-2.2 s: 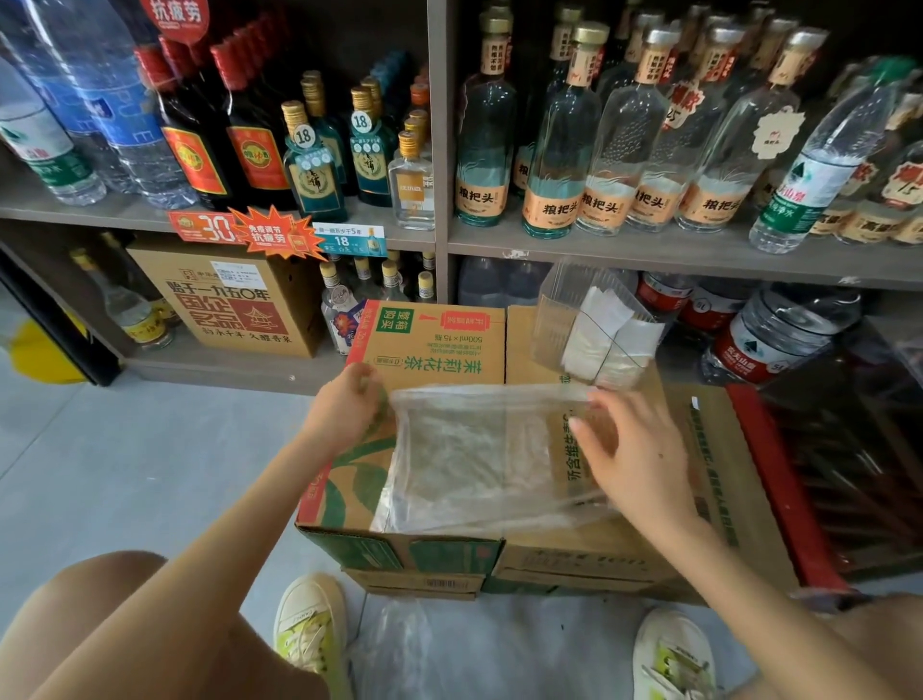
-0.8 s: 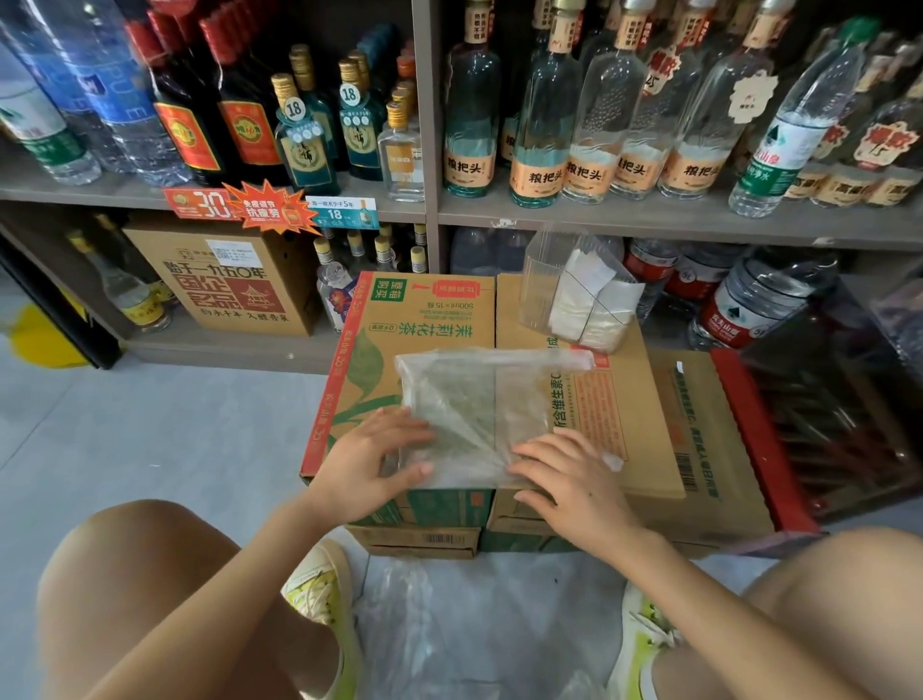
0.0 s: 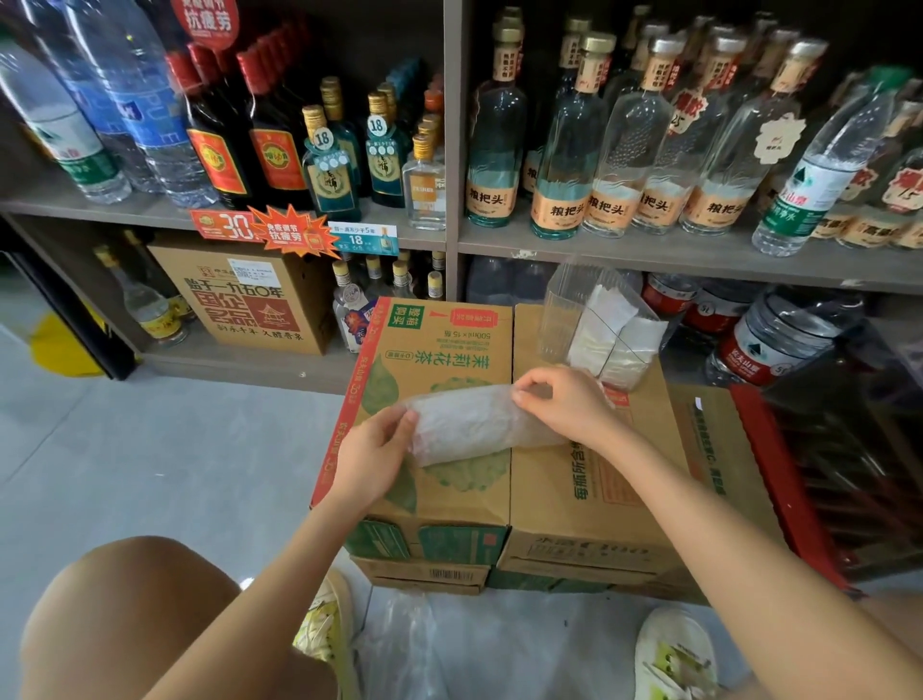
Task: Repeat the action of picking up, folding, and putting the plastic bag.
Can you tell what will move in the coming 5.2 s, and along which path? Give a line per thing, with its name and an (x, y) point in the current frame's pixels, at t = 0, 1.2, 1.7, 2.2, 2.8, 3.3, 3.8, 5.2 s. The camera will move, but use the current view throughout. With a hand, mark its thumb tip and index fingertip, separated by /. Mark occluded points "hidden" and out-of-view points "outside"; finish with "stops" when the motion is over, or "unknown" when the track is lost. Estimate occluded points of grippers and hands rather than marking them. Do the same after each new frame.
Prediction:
clear plastic bag: (476, 423) (496, 425) (517, 421) (506, 470) (484, 456) (509, 457) (505, 458) (514, 465)
left hand: (412, 409)/(417, 411) (478, 428)/(464, 383) (480, 430)/(461, 380) (464, 516)/(455, 470) (418, 424)/(419, 423) (475, 432)/(472, 408) (484, 445)/(472, 400) (528, 499)/(520, 459)
right hand: (511, 389)/(508, 391) (522, 419)/(518, 381) (538, 455)/(536, 441) (549, 489)/(545, 502) (540, 432)/(530, 433) (538, 425)/(534, 424) (489, 447)/(484, 419) (557, 470)/(566, 469)

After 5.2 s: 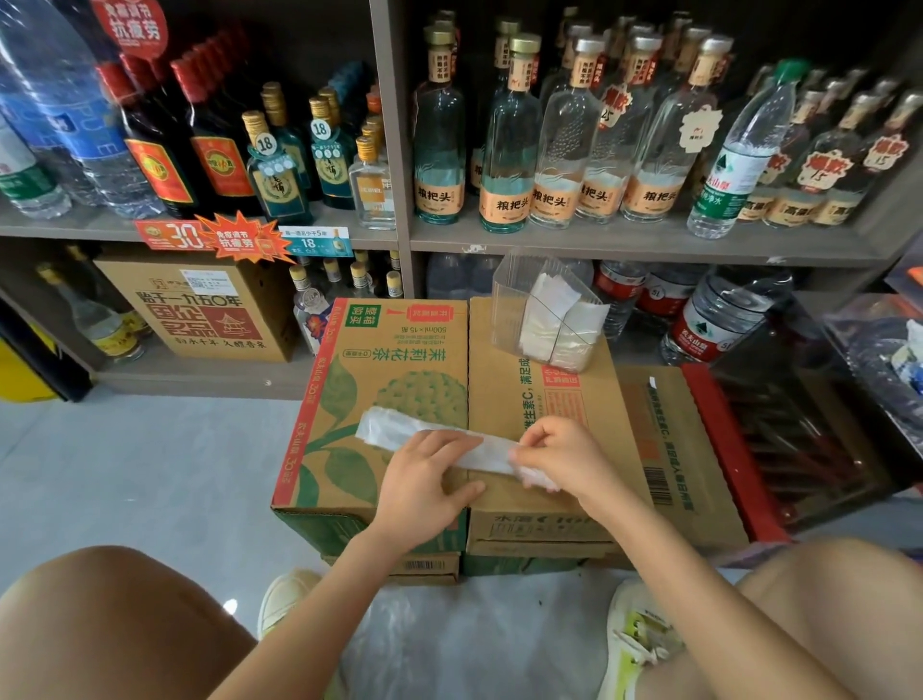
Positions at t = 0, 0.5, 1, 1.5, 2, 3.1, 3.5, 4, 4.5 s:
clear plastic bag: (469, 449) (448, 398) (435, 417) (414, 445) (436, 452) (427, 447) (432, 439) (431, 449) (448, 431)
left hand: (484, 480)/(476, 444) (442, 424)/(446, 409) (410, 412)/(416, 403) (392, 383)/(384, 383) (429, 455)/(434, 424) (405, 426)/(403, 382) (403, 421)/(386, 388) (431, 441)/(438, 427) (447, 439)/(445, 425)
right hand: (510, 450)/(517, 448) (465, 422)/(473, 394) (451, 427)/(445, 427) (433, 443)/(433, 449) (446, 434)/(445, 444) (443, 443)/(445, 402) (458, 438)/(470, 445) (468, 411)/(475, 412) (449, 413)/(464, 401)

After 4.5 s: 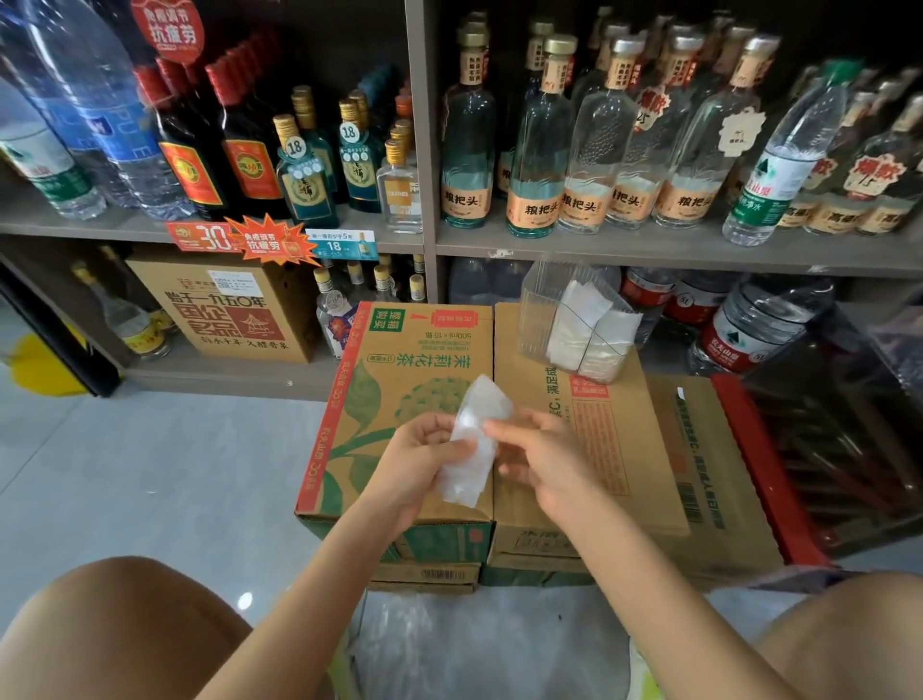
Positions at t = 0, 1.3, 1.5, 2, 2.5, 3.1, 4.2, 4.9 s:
clear plastic bag: (475, 442) (500, 444) (537, 427) (621, 321) (611, 344) (603, 377) (602, 366) (609, 363)
clear plastic organizer box: (578, 320) (578, 320) (578, 320) (580, 313) (569, 325) (563, 343) stops
left hand: (474, 450)/(472, 436) (503, 455)/(494, 387) (537, 436)/(527, 369) (568, 287)/(544, 245) (558, 330)/(532, 267) (567, 360)/(526, 293) (557, 350)/(521, 290) (568, 349)/(522, 291)
right hand: (477, 424)/(491, 411) (509, 436)/(507, 416) (546, 423)/(547, 411) (627, 324)/(637, 298) (615, 338)/(617, 329) (581, 380)/(596, 349) (584, 368)/(598, 342) (597, 371)/(604, 346)

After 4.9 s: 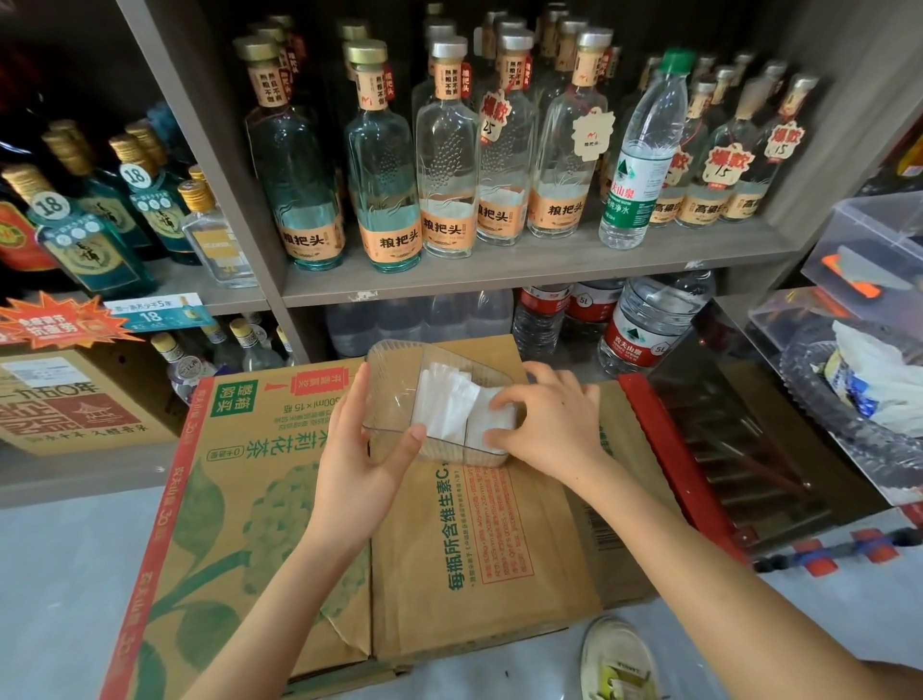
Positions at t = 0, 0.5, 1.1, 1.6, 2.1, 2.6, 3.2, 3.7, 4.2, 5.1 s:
clear plastic bag: hidden hidden outside outside outside outside outside outside outside (216, 679)
left hand: (426, 428)/(369, 358) (427, 394)/(369, 339) (251, 613)/(229, 549) (245, 608)/(233, 558) (241, 608)/(235, 561) outside/(324, 622) (318, 604)/(321, 543) (353, 605)/(335, 529) (316, 584)/(293, 538) (159, 494)/(179, 501)
right hand: (480, 428)/(486, 394) (520, 433)/(529, 395) outside outside outside (434, 665)/(425, 656) (418, 552)/(441, 430) (410, 521)/(402, 545) (288, 531)/(295, 512) (369, 656)/(384, 555)

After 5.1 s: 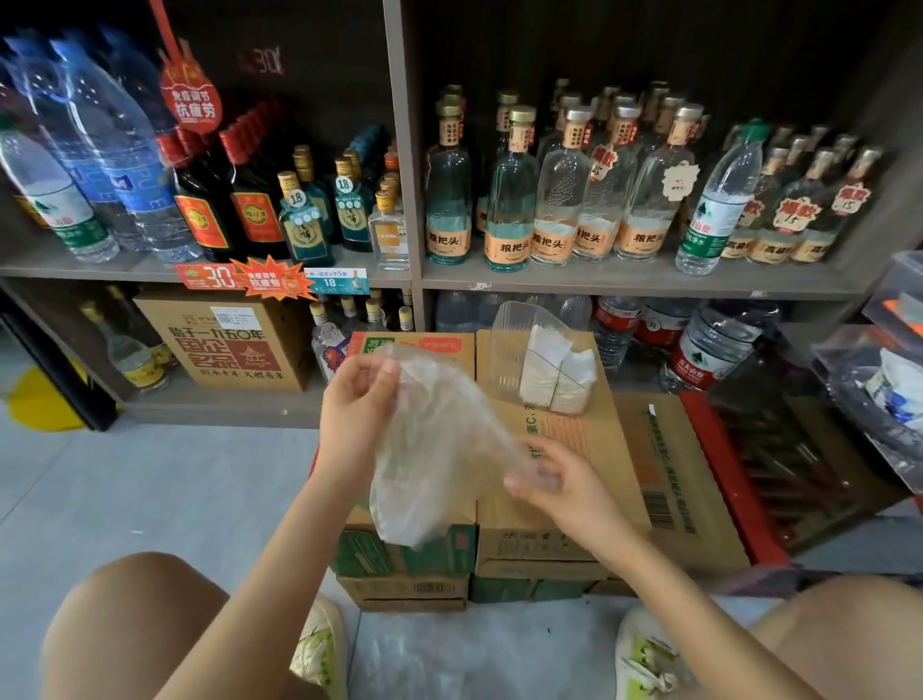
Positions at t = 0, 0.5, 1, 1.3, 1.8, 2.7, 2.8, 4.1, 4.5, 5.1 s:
clear plastic bag: (437, 445) (432, 435) (416, 421) (409, 424) (430, 446) (447, 460) (440, 462) (407, 447) (424, 463) (422, 472)
left hand: (393, 360)/(397, 370) (358, 390)/(360, 410) (361, 416)/(362, 446) (376, 438)/(378, 457) (360, 419)/(369, 440) (360, 422)/(355, 421) (365, 430)/(357, 434) (338, 470)/(319, 453) (400, 444)/(384, 411) (399, 454)/(388, 413)
right hand: (498, 484)/(506, 436) (557, 418)/(566, 397) (432, 442)/(444, 429) (409, 472)/(418, 448) (489, 452)/(483, 450) (552, 474)/(546, 462) (539, 492)/(532, 480) (412, 463)/(413, 436) (465, 487)/(455, 450) (450, 445)/(454, 411)

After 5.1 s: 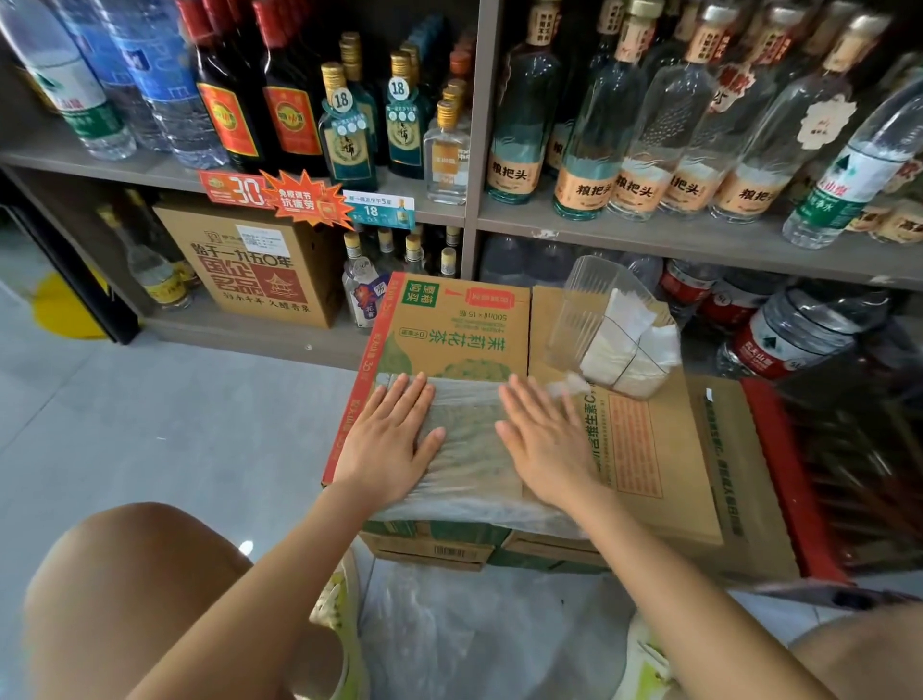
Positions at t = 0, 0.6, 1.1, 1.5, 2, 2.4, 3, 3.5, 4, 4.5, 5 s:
clear plastic bag: (469, 450) (451, 455) (460, 457) (457, 441) (475, 444) (492, 436) (487, 443) (475, 438) (464, 426) (484, 428) (485, 430)
left hand: (442, 424)/(429, 372) (419, 443)/(420, 437) (395, 448)/(397, 438) (401, 399)/(389, 391) (436, 425)/(435, 389) (440, 432)/(430, 396) (439, 436)/(429, 384) (431, 459)/(423, 449) (408, 401)/(405, 398) (451, 425)/(447, 390) (454, 431)/(456, 385)
right hand: (499, 419)/(503, 379) (488, 520)/(486, 498) (505, 446)/(512, 462) (506, 422)/(507, 432) (508, 418)/(508, 431) (434, 445)/(436, 404) (541, 453)/(564, 399) (511, 463)/(508, 469) (515, 399)/(516, 403) (528, 402)/(520, 411) (519, 445)/(518, 402)

